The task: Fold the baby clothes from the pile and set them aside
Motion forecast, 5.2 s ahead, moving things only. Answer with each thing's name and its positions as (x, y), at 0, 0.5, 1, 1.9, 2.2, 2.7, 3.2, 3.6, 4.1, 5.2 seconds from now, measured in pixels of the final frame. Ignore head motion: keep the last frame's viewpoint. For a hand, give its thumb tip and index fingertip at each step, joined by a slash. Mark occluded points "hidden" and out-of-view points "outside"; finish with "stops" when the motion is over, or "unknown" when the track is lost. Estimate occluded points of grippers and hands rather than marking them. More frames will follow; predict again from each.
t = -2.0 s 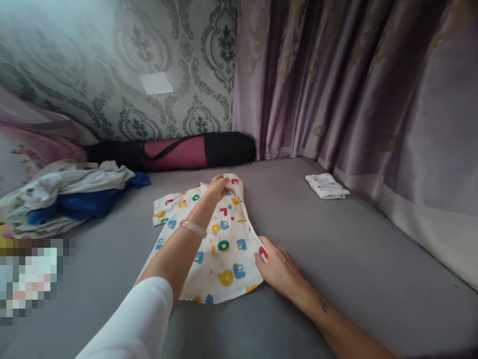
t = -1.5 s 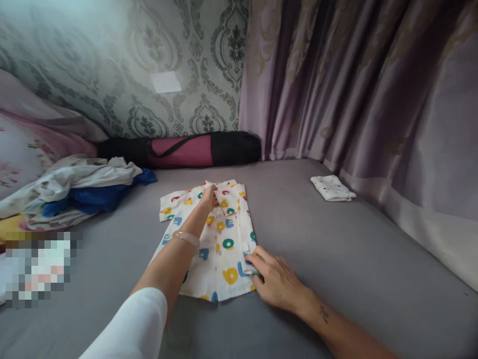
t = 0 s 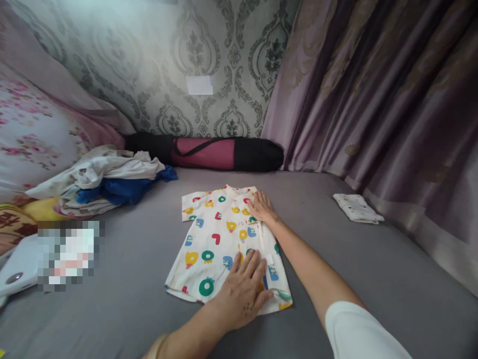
left hand: (271, 295)/(269, 263) (267, 287)/(265, 260) (254, 275)/(248, 251) (209, 241)/(212, 226) (190, 234)/(188, 226) (181, 238)/(180, 243) (185, 240)/(184, 247) (180, 239)/(181, 246) (175, 236)/(175, 243) (184, 239)/(181, 246)
right hand: (249, 201)/(256, 192) (254, 203)/(257, 195) (253, 220)/(257, 209) (254, 280)/(254, 254) (251, 273)/(252, 257) (215, 207)/(220, 196) (212, 199)/(221, 189) (199, 219)/(205, 204) (180, 268)/(181, 245) (225, 260)/(224, 238)

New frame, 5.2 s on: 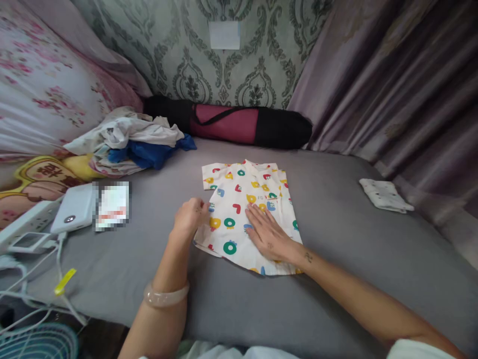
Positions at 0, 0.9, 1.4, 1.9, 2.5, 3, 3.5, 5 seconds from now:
white baby shirt with colorful letters: (248, 214) (249, 216) (250, 216) (250, 218) (263, 221) stops
left hand: (207, 205)/(204, 211) (211, 209)/(208, 214) (213, 207)/(209, 211) (216, 210)/(213, 213) (239, 218)/(239, 214) (250, 226)/(252, 221) (251, 220)/(254, 225) (260, 230)/(254, 210)
right hand: (248, 228)/(246, 209) (243, 234)/(236, 231) (204, 176)/(207, 175) (214, 167)/(212, 170) (255, 165)/(252, 161) (261, 171)/(261, 171) (266, 177)/(269, 167) (237, 176)/(238, 168)

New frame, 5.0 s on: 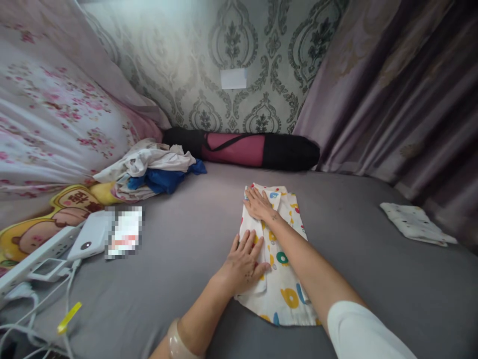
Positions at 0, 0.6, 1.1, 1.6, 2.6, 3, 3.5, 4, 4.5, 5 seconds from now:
left hand: (270, 264)/(263, 239) (264, 251)/(259, 234) (253, 242)/(249, 229) (234, 233)/(237, 225) (225, 229)/(230, 222) (225, 228)/(228, 221) (236, 234)/(238, 226) (269, 260)/(262, 239) (271, 263)/(262, 240) (272, 266)/(262, 240)
right hand: (245, 200)/(246, 191) (250, 197)/(250, 189) (253, 204)/(254, 195) (240, 219)/(240, 208) (233, 243)/(233, 226) (227, 300)/(227, 265) (233, 310)/(227, 275) (294, 283)/(292, 256) (289, 208)/(285, 201) (279, 196)/(280, 189)

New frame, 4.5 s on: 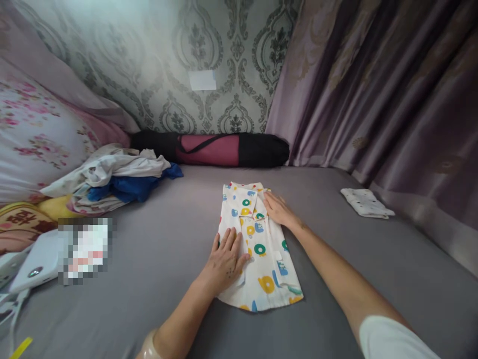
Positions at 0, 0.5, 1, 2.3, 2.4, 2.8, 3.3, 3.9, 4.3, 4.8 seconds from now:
white baby shirt with colorful letters: (252, 242) (252, 242) (252, 242) (252, 242) (252, 242) (252, 242) (251, 218) stops
left hand: (248, 256)/(241, 235) (249, 258)/(241, 235) (248, 261)/(242, 241) (207, 277)/(229, 265) (207, 273)/(229, 262) (212, 266)/(229, 262) (223, 231)/(224, 232) (222, 231)/(223, 222) (245, 243)/(245, 227) (241, 241)/(240, 225)
right hand: (264, 202)/(261, 196) (255, 192)/(256, 186) (288, 241)/(282, 234) (296, 267)/(279, 255) (295, 263)/(277, 253) (289, 263)/(274, 256) (280, 230)/(276, 228) (280, 231)/(278, 224) (255, 240)/(249, 223) (254, 241)/(248, 226)

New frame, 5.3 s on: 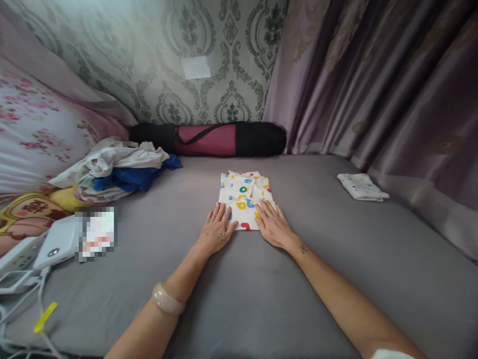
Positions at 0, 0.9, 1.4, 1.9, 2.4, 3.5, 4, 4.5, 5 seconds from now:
left hand: (236, 223)/(230, 208) (222, 217)/(222, 208) (221, 218)/(222, 209) (220, 217)/(222, 209) (212, 215)/(217, 207) (230, 230)/(230, 223) (224, 224)/(230, 223) (219, 224)/(229, 215) (222, 217)/(226, 208)
right hand: (257, 218)/(256, 205) (256, 217)/(257, 203) (244, 218)/(243, 205) (234, 219)/(234, 205) (218, 224)/(216, 210) (276, 226)/(273, 223) (275, 224)/(273, 226) (282, 224)/(269, 219) (279, 226)/(268, 207)

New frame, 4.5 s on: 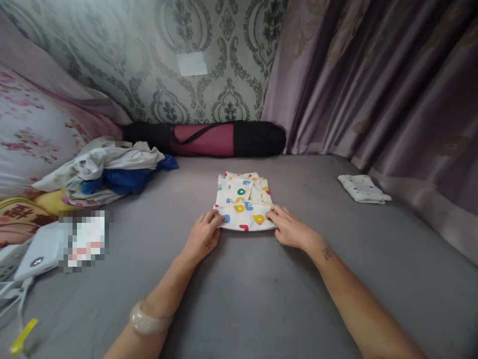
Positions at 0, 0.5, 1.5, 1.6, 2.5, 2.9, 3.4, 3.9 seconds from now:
white baby shirt with colorful letters: (244, 203) (246, 204) (246, 199) (246, 202) (246, 219) stops
left hand: (215, 229)/(226, 219) (219, 222)/(223, 212) (218, 217)/(224, 214) (218, 220)/(222, 218) (218, 209)/(218, 215) (218, 205)/(214, 205) (219, 213)/(223, 208) (221, 213)/(222, 209)
right hand: (282, 228)/(268, 223) (278, 230)/(267, 211) (277, 218)/(265, 215) (279, 221)/(271, 224) unknown

